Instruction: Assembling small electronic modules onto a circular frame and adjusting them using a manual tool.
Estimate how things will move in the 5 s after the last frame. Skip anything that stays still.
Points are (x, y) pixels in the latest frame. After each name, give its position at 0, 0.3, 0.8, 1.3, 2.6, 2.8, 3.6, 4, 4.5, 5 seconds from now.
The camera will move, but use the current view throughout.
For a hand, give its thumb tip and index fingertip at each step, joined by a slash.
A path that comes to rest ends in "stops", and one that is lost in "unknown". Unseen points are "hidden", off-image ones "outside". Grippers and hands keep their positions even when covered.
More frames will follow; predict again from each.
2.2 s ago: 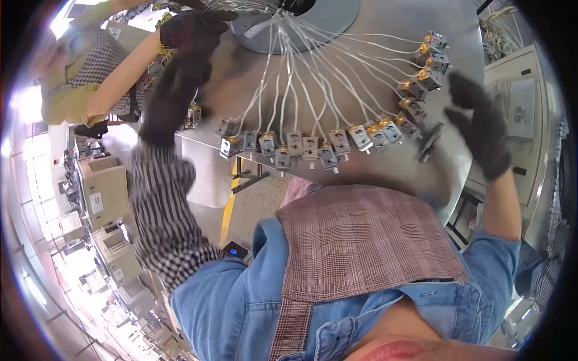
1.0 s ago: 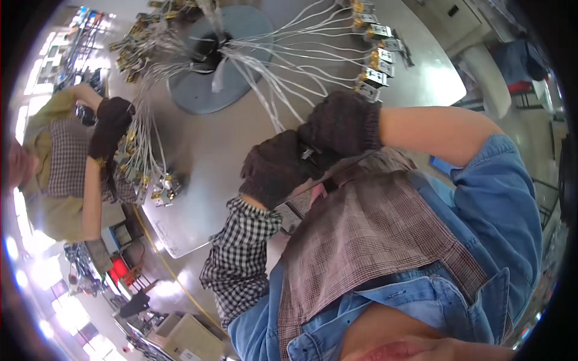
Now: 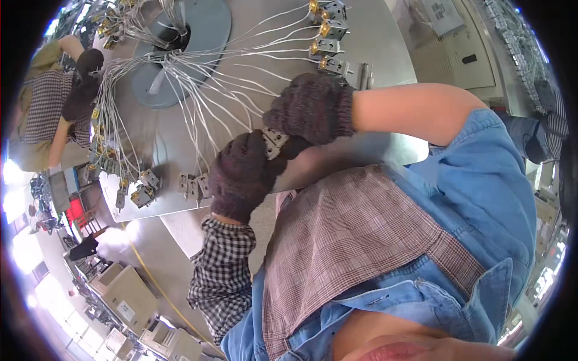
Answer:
fanned bundle of metal modules with silver leads: (262, 104) (266, 107) (264, 87) (237, 78) (228, 126) (222, 144) (231, 102) (230, 100) (204, 125) (253, 123)
left hand: (281, 162)/(260, 139) (291, 168)/(251, 129) (315, 124)/(289, 115) (315, 126)/(286, 112) (320, 101)/(296, 90) (318, 100)/(292, 89) (325, 72)/(302, 46) (324, 87)/(298, 57) (326, 116)/(296, 83) (207, 105)/(160, 96)
right hand: (292, 130)/(276, 120) (331, 110)/(282, 58) (317, 117)/(312, 96) (308, 112)/(294, 100) (330, 82)/(318, 62) (330, 91)/(305, 70) (309, 103)/(291, 96) (319, 108)/(287, 96) (315, 102)/(270, 84) (326, 79)/(299, 32)

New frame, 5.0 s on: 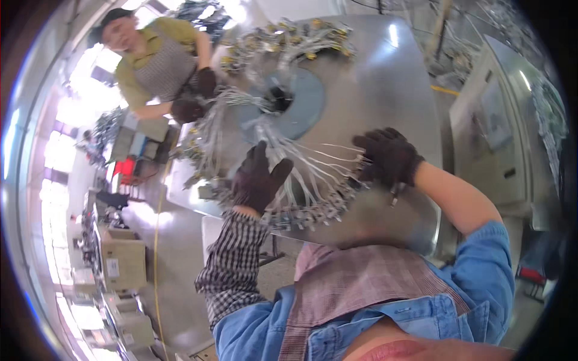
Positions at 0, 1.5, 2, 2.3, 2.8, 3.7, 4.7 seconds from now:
fanned bundle of metal modules with silver leads: (312, 188) (308, 201) (290, 203) (298, 204) (298, 204) (345, 160) (379, 152)
loose bundle of metal and brass modules with silver leads: (312, 43) (324, 41) (346, 52) (361, 55) (347, 60) (361, 55) (361, 55)
left hand: (290, 164)/(264, 143) (278, 133)/(270, 126) (272, 137)/(263, 128) (284, 125)/(267, 101) (312, 89)/(302, 75) (308, 87)/(291, 66) (337, 120)/(330, 114)
right hand: (363, 176)/(358, 140) (298, 62)/(279, 55) (303, 79)/(300, 78) (326, 75)/(313, 49) (385, 91)/(377, 72) (417, 92)/(411, 75) (427, 200)/(432, 186)

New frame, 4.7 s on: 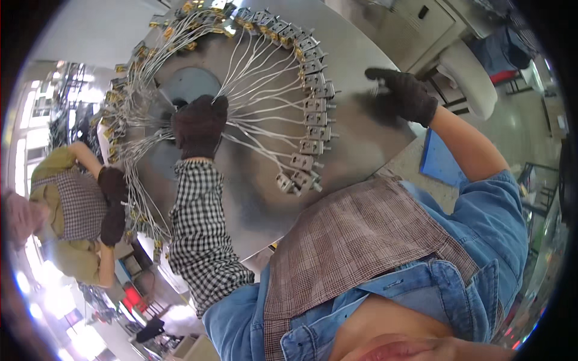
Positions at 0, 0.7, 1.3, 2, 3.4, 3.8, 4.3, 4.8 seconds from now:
fanned bundle of metal modules with silver leads: (289, 95) (296, 114) (297, 75) (307, 96) (299, 113) (303, 118) (302, 120) (297, 96)
slim screwdriver with grey grip: hidden (292, 96) (234, 82) hidden (250, 64) (256, 73) (257, 70) (252, 74)
slim screwdriver with white grip: hidden (342, 67) outside hidden (309, 33) (302, 41) (313, 25) (284, 21)
left hand: (223, 105)/(213, 106) (274, 87)/(291, 83) (211, 74)/(230, 62) (293, 77)/(292, 61) (234, 52)/(238, 51) (256, 61)/(243, 61) (250, 59)/(240, 61) (236, 61)/(245, 59)
right hand: (377, 96)/(368, 79) (336, 95)/(327, 50) outside/(307, 0) (292, 90)/(261, 65) (300, 47)/(292, 45) (291, 53)/(286, 47) (303, 34)/(295, 33) (289, 21)/(283, 21)

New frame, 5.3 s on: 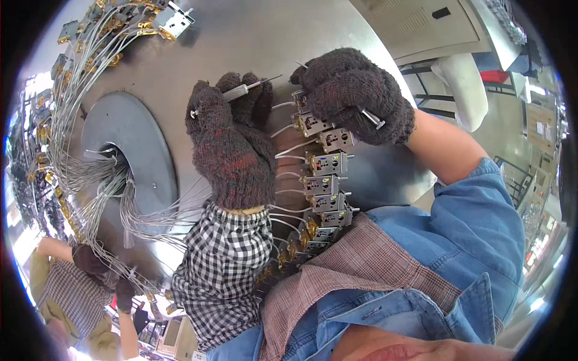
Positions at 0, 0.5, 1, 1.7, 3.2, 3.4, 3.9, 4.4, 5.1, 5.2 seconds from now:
fanned bundle of metal modules with silver leads: (309, 185) (309, 174) (311, 162) (313, 161) (312, 162) (313, 161) (311, 162) (316, 159) (317, 159) (320, 154)
slim screwdriver with grey grip: (229, 95) (241, 91) (235, 101) (239, 104) (237, 106) (238, 104) (239, 107) (246, 105) (246, 100) (251, 98)
slim screwdriver with white grip: (343, 97) (347, 31) (370, 52) (368, 66) (366, 66) (368, 65) (366, 64) (369, 66) (374, 65) (374, 64)
left hand: (207, 97)/(204, 85) (216, 90)/(226, 74) (215, 100)/(216, 86) (212, 100)/(225, 85) (226, 100)/(217, 86) (229, 103)/(219, 86) (239, 103)/(223, 86) (259, 103)/(234, 82) (233, 93)/(250, 84) (237, 94)/(253, 84)
right hand: (328, 107)/(313, 101) (347, 21)/(327, 4) (383, 42)/(368, 21) (373, 53)/(355, 41) (372, 46)/(352, 37) (380, 51)/(354, 35) (379, 47)/(353, 40) (371, 40)/(350, 47) (385, 48)/(360, 39) (386, 40)/(362, 36)

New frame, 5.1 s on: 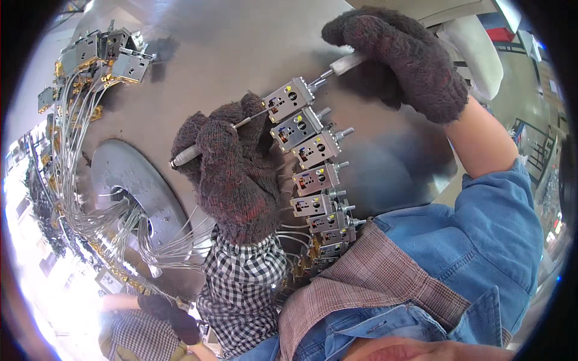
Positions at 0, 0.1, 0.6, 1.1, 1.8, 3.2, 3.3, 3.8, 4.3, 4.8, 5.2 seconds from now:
fanned bundle of metal modules with silver leads: (307, 184) (306, 183) (308, 184) (308, 181) (301, 177) (298, 171) stops
slim screwdriver with grey grip: (217, 137) (218, 137) (219, 138) (219, 135) (204, 145) (213, 145) stops
slim screwdriver with white grip: (357, 58) (356, 56) (355, 57) (357, 57) (368, 52) (347, 65) stops
left hand: (200, 135)/(218, 117) (201, 139)/(217, 119) (206, 142)/(206, 119) (203, 139)/(216, 117) (196, 141)/(198, 124) (207, 133)/(203, 122) (208, 132)/(208, 121) (209, 132)/(209, 121) (198, 138)/(214, 125) (210, 129)/(205, 121) (205, 136)/(196, 123)
right hand: (365, 33)/(332, 27) (363, 23)/(335, 23) (356, 20)/(335, 22) (352, 17)/(334, 32) (371, 35)/(348, 19) (351, 28)/(320, 40) (349, 28)/(324, 45) (342, 36)/(326, 55) (351, 41)/(324, 42) (346, 36)/(323, 46) (343, 34)/(318, 41)

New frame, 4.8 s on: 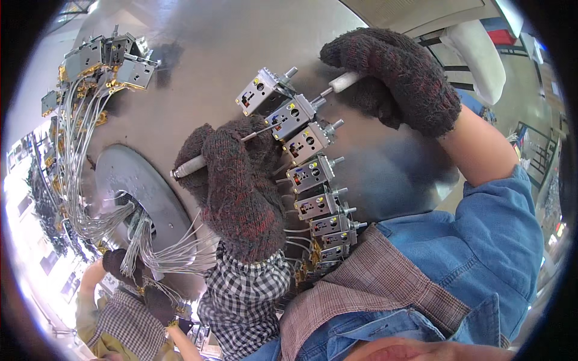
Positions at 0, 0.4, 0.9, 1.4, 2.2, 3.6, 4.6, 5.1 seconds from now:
slim screwdriver with grey grip: (220, 152) (220, 153) (219, 163) (237, 172) (235, 169) (244, 164) stops
slim screwdriver with white grip: (353, 77) (353, 75) (365, 61) (367, 91) (371, 90) (375, 91) (381, 106) (383, 108)
left hand: (219, 137)/(213, 127) (213, 143)/(204, 130) (209, 158)/(213, 142) (220, 166)/(236, 151) (225, 158)/(241, 145) (231, 152)/(249, 136) (224, 157)/(241, 139) (220, 161)/(235, 139)
right hand: (354, 46)/(331, 55) (351, 44)/(326, 50) (372, 48)/(342, 31) (374, 72)/(344, 46) (380, 77)/(346, 45) (380, 56)/(351, 64) (396, 90)/(361, 60) (398, 94)/(366, 65)

